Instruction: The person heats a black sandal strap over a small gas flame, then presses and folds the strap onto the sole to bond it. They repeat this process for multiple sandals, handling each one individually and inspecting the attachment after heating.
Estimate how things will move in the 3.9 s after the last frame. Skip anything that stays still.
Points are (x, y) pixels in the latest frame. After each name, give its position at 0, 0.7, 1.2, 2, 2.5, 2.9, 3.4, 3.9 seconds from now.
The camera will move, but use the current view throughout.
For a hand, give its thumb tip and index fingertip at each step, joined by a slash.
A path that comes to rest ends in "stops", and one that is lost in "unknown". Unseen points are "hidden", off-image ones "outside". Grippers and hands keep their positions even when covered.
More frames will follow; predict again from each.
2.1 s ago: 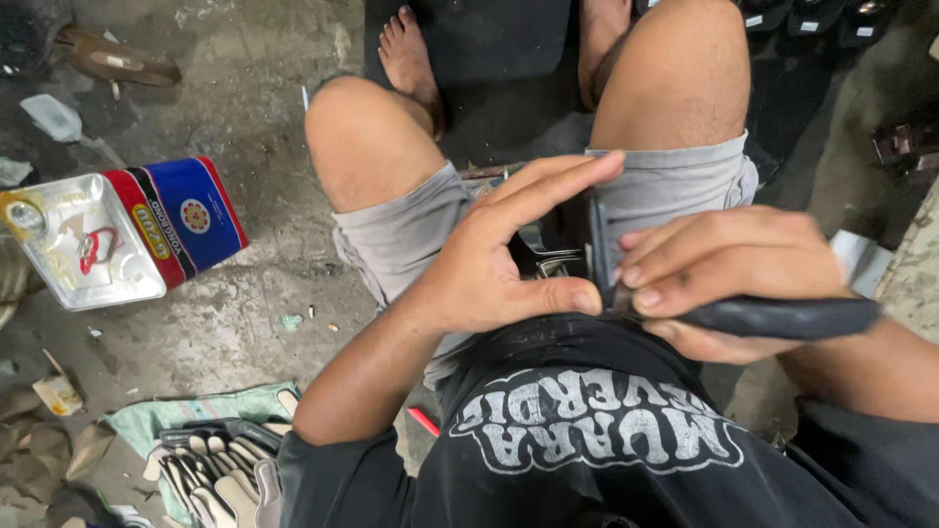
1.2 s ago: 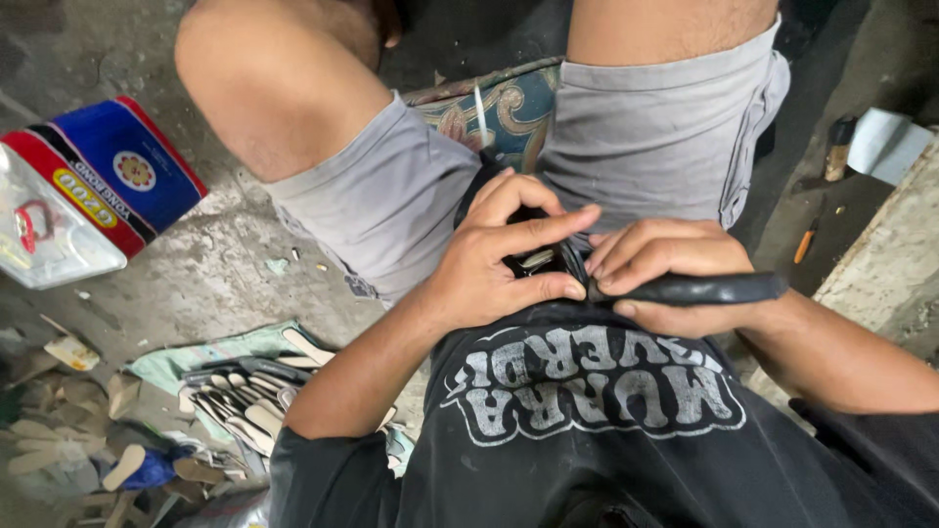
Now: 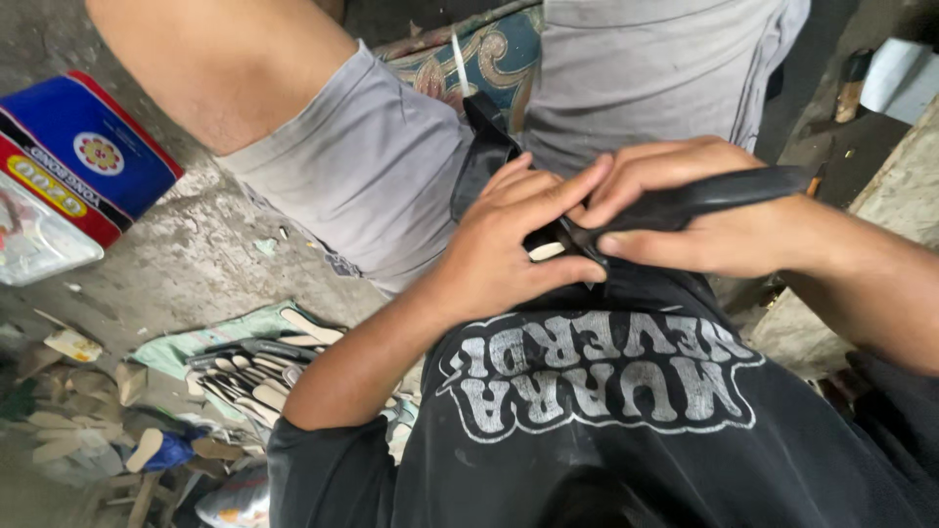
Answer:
black-handled hammer: (682, 202) (707, 266) (725, 178) (783, 90) (792, 72) (814, 84) (665, 191) (665, 191)
black heeled sandal with gold ornament: (565, 238) (555, 156) (576, 127) (613, 102) (600, 131) (515, 99) (490, 90) (537, 119)
left hand: (595, 276)/(603, 158) (541, 155)/outside (591, 205)/(589, 58) (607, 145)/outside (601, 116)/outside (510, 72)/outside (399, 6)/outside (600, 181)/outside
right hand: (616, 252)/(596, 227) (624, 240)/(648, 192) (651, 206)/(652, 179) (673, 128)/(677, 93) (670, 135)/(663, 104) (729, 110)/(720, 34) (630, 256)/(672, 128) (668, 210)/(687, 76)

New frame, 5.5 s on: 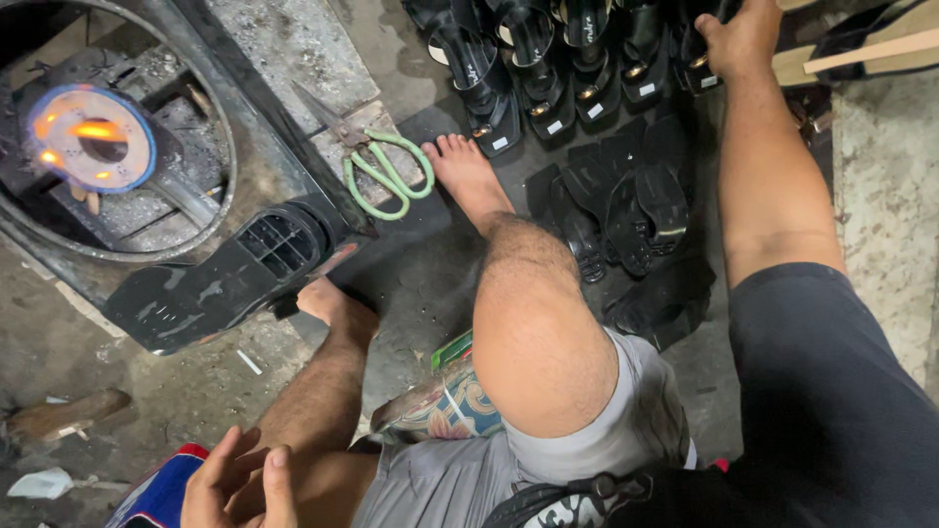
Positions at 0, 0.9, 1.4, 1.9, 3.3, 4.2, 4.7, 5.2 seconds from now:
black rubber outsole: (220, 282) (220, 282) (160, 271) (198, 385) (45, 201) (210, 219) (514, 359) (490, 322)
left hand: (276, 451)/(229, 438) (210, 313)/(37, 265) (198, 293)/(106, 255) (195, 331)/(192, 279) (133, 293)/(53, 303) (174, 350)/(167, 320) (452, 389)/(442, 364) (380, 312)/(379, 231)
right hand: (696, 16)/outside (235, 267)/(156, 203) (262, 252)/(159, 192) (257, 357)/(77, 384) (158, 172)/outside outside unknown

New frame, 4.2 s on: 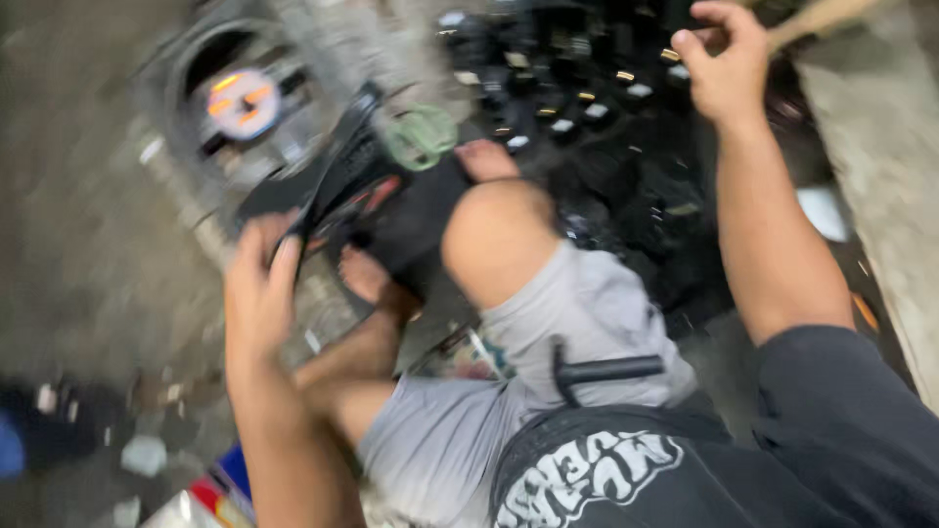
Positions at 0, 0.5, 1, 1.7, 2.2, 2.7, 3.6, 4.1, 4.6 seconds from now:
black rubber outsole: (330, 169) (524, 292) (503, 257) (503, 257) (503, 257) (503, 257) (503, 257) (503, 257) (523, 230)
black sandal upper with tan underside: hidden hidden (661, 27) (351, 184) (251, 50) (232, 113) (366, 204) (382, 225) (454, 384)
left hand: (293, 249)/(292, 234) (473, 301)/(468, 295) (420, 189)/(424, 165) (288, 178)/(290, 134) (385, 195)/(345, 178) (383, 195)/(352, 183) (258, 186)/(265, 164) (286, 195)/(288, 183) (360, 341)/(355, 299)

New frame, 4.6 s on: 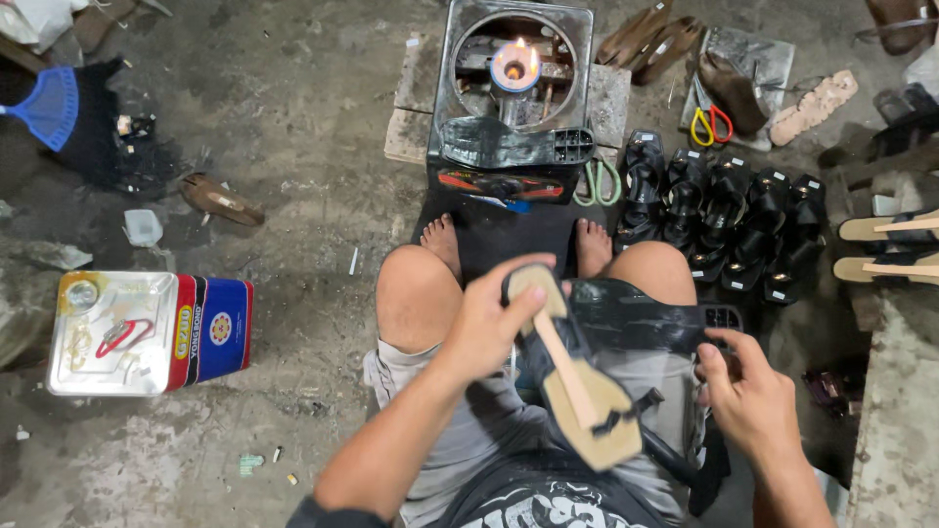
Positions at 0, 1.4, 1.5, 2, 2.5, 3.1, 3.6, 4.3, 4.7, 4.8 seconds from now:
black rubber outsole: (653, 323) (618, 461) (604, 453) (588, 427) (583, 432) (571, 437) (567, 448) (594, 397) (624, 407) (627, 403)
black sandal upper with tan underside: (572, 374) (554, 370) (550, 365) (553, 367) (551, 368) (546, 372) (541, 380) (590, 346) (612, 357) (613, 352)
left hand: (539, 290)/(549, 263) (521, 361)/(556, 323) (519, 364)/(555, 325) (528, 378)/(558, 334) (553, 392)/(560, 335) (550, 399)/(560, 349) (552, 404)/(560, 354) (502, 380)/(486, 338) (586, 416)/(566, 360) (600, 398)/(579, 347)
right hand: (700, 347)/(712, 320) (630, 437)/(618, 388) (616, 425)/(603, 381) (604, 414)/(602, 368) (597, 418)/(593, 371) (587, 424)/(583, 376) (581, 428)/(580, 383) (681, 410)/(679, 389) (672, 360)/(679, 356) (665, 362)/(675, 354)

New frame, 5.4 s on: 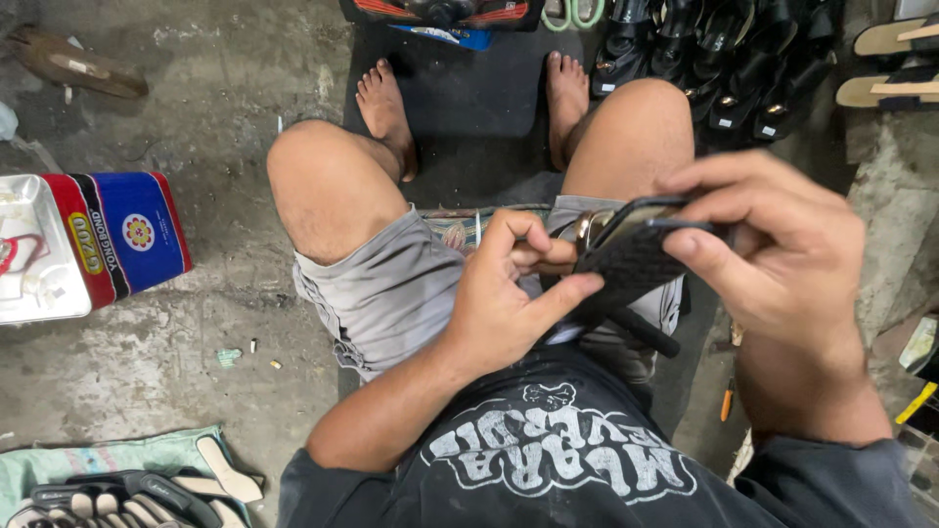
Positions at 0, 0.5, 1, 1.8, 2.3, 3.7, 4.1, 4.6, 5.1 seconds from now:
black rubber outsole: (628, 267) (612, 283) (581, 280) (549, 265) (549, 267) (517, 221) (565, 225) (576, 219) (607, 221)
black sandal upper with tan underside: (605, 230) (602, 259) (573, 248) (547, 222) (551, 224) (477, 249) (488, 235) (567, 229) (598, 230)
left hand: (598, 282)/(551, 237) (601, 297)/(594, 253) (546, 276)/(529, 253) (503, 252)/(478, 238) (472, 263)/(461, 254) (613, 245)/(616, 221) (622, 239)/(607, 227) (607, 233)/(594, 219) (616, 237)/(617, 197)
right hand: (657, 239)/(676, 211) (624, 291)/(631, 272) (609, 282)/(627, 256) (588, 282)/(601, 233) (576, 263)/(595, 231) (621, 237)/(637, 202) (633, 243)/(642, 209) (638, 251)/(640, 216) (658, 246)/(656, 211)

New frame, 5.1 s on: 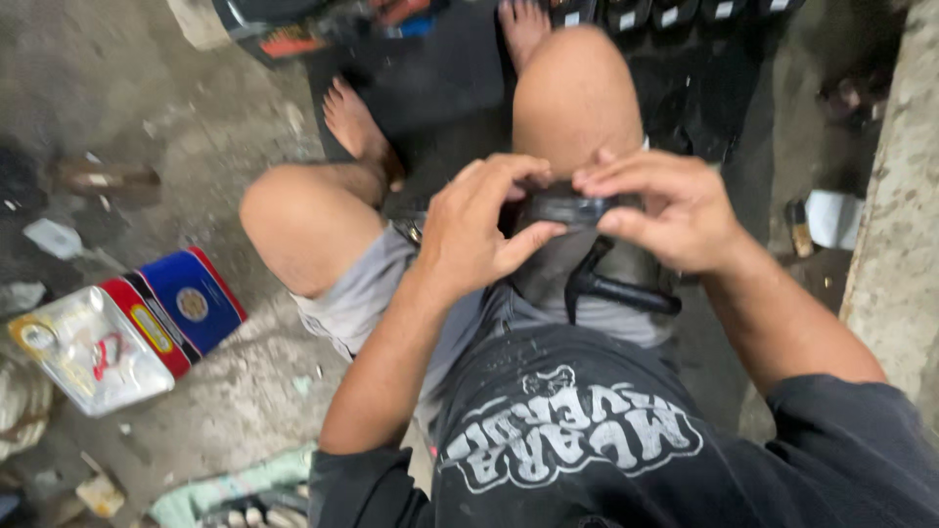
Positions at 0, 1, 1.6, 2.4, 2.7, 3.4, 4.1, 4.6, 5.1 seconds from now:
black rubber outsole: (543, 211) (522, 299) (477, 289) (495, 288) (498, 282) (495, 269) (449, 222) (422, 135) (392, 224)
black sandal upper with tan underside: (536, 223) (581, 285) (506, 309) (518, 317) (522, 314) (512, 296) (456, 267) (455, 193) (415, 229)
left hand: (554, 226)/(541, 187) (528, 351)/(466, 298) (491, 337)/(437, 285) (425, 377)/(465, 305) (446, 358)/(467, 301) (490, 319)/(454, 303) (423, 266)/(424, 223) (399, 264)/(382, 220) (399, 236)/(403, 206)
right hand: (608, 221)/(596, 183) (559, 332)/(526, 258) (507, 290)/(504, 266) (526, 309)/(532, 289) (527, 306)/(532, 288) (520, 304)/(520, 287) (470, 246)/(450, 224) (516, 223)/(516, 156) (515, 279)/(489, 231)

